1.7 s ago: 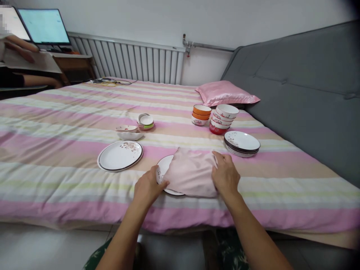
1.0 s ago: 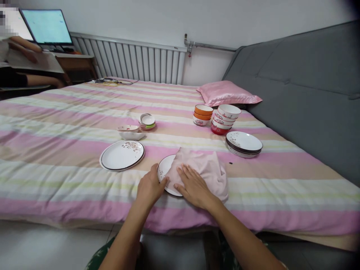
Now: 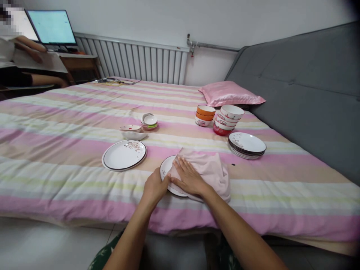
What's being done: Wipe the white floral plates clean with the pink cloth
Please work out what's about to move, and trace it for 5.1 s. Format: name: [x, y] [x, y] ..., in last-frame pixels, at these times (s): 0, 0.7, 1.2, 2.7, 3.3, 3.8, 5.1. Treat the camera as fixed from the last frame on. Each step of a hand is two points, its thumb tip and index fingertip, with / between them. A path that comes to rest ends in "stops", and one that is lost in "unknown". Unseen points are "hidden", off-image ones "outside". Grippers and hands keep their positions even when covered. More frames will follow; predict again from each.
white floral plate with dark rim: [178, 175] [178, 176] [179, 175] [191, 171] [191, 171] [191, 171] [195, 175]
pink cloth: [202, 173] [202, 173] [203, 173] [214, 173] [213, 176] [214, 178] [213, 173]
left hand: [168, 174]/[165, 172] [169, 175]/[165, 170] [167, 173]/[166, 172] [186, 168]/[179, 159] [186, 171]/[179, 161] [186, 169]/[179, 160] [196, 184]/[192, 162]
right hand: [172, 179]/[174, 162] [171, 175]/[176, 160] [176, 174]/[184, 161] [197, 167]/[191, 154] [206, 166]/[198, 160] [200, 179]/[201, 177] [196, 156]/[197, 155]

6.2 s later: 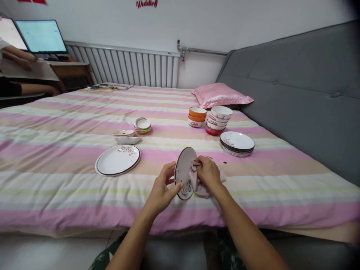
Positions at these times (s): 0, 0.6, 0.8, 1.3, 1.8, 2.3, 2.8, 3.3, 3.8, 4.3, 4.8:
left hand: [183, 183]/[179, 163] [181, 178]/[175, 162] [181, 179]/[175, 161] [185, 185]/[177, 161] [186, 187]/[181, 162] [186, 192]/[183, 165] [186, 191]/[183, 165] [183, 185]/[178, 162] [182, 182]/[174, 161] [182, 182]/[175, 161] [182, 187]/[179, 162]
right hand: [200, 166]/[195, 163] [199, 182]/[191, 182] [197, 188]/[188, 189] [183, 187]/[180, 184] [183, 159]/[187, 157] [194, 156]/[192, 152] [200, 161]/[195, 158] [198, 171]/[194, 173] [198, 185]/[191, 187] [186, 188]/[180, 190] [184, 166]/[180, 165]

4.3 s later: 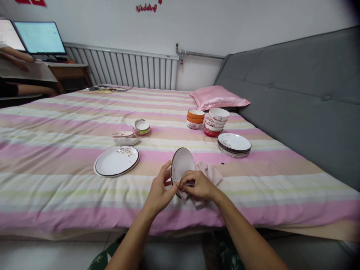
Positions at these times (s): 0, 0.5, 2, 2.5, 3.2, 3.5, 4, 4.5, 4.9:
pink cloth: [204, 181] [200, 183] [200, 180] [203, 181] [199, 178] [200, 177] [195, 173] [197, 175] [200, 181]
left hand: [180, 182]/[173, 161] [181, 187]/[177, 162] [176, 180]/[170, 160] [178, 185]/[174, 159] [179, 186]/[175, 160] [181, 189]/[179, 162] stops
right hand: [184, 188]/[179, 190] [183, 167]/[179, 166] [183, 184]/[178, 175] [181, 175]/[174, 166] [191, 163]/[191, 156] [194, 158]/[197, 151] [185, 165]/[176, 157] [191, 155]/[183, 147] [195, 159]/[192, 153]

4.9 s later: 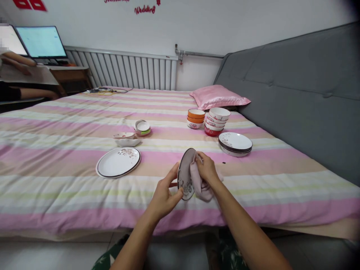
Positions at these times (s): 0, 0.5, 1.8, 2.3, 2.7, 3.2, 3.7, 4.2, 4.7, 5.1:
white floral plate with dark rim: [187, 173] [188, 172] [175, 174] [175, 172] [173, 172] [171, 170] [176, 173] [175, 171] [171, 171] [167, 170]
pink cloth: [201, 181] [203, 183] [196, 171] [200, 179] stops
left hand: [181, 189]/[180, 163] [180, 188]/[179, 163] [170, 172]/[174, 163] [167, 169]/[168, 163] [164, 169]/[165, 163] [159, 169]/[160, 162] [167, 178]/[172, 170] [169, 173]/[172, 166] [162, 170]/[163, 166] [154, 169]/[156, 166]
right hand: [196, 158]/[193, 153] [197, 164]/[196, 164] [184, 163]/[177, 158] [193, 158]/[189, 157] [189, 167]/[187, 167] [189, 169]/[187, 169] [199, 161]/[191, 157] [194, 161]/[188, 156] [189, 161]/[186, 161] [185, 166]/[183, 167]

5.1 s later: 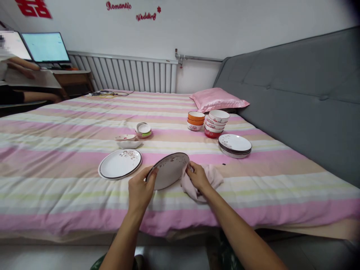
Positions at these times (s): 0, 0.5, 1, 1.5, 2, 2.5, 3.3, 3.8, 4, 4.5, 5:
white floral plate with dark rim: [169, 171] [167, 170] [179, 173] [174, 176] [171, 178] [175, 173] [168, 172] [174, 172] [176, 174] [173, 176] [174, 177]
pink cloth: [200, 182] [200, 183] [201, 179] [198, 175] [197, 176] [199, 180] [200, 182] [198, 180] [199, 179] [191, 174] [198, 179]
left hand: [156, 170]/[157, 168] [153, 171]/[154, 167] [168, 182]/[171, 184] [170, 178]/[174, 170] [168, 179]/[173, 171] [168, 175]/[171, 168] [156, 172]/[157, 170] [166, 178]/[168, 176] [168, 175]/[171, 166] stops
right hand: [186, 167]/[184, 169] [187, 171]/[184, 171] [199, 160]/[194, 157] [186, 167]/[183, 159] [179, 171]/[176, 166] [189, 160]/[187, 159] [186, 169]/[182, 168] [193, 158]/[189, 156] [190, 162]/[187, 157] [186, 155]/[181, 144] [177, 166]/[173, 164]

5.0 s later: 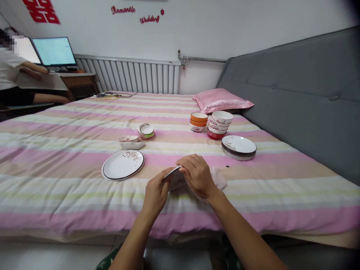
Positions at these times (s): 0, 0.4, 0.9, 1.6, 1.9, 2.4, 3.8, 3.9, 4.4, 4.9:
white floral plate with dark rim: [177, 178] [177, 176] [177, 175] [177, 175] [176, 176] [175, 175] [178, 172] [176, 173] [171, 177] [171, 174]
left hand: [170, 177]/[175, 169] [169, 175]/[174, 168] [168, 174]/[172, 168] [168, 174]/[172, 168] [167, 175]/[170, 168] [165, 173]/[168, 168] unknown
right hand: [180, 168]/[176, 165] [188, 161]/[182, 161] [196, 167]/[185, 157] [195, 164]/[186, 158] [190, 161]/[184, 159] [192, 161]/[190, 162] [196, 158]/[191, 153] [194, 160]/[187, 155] [181, 166]/[175, 163] [188, 163]/[184, 161]

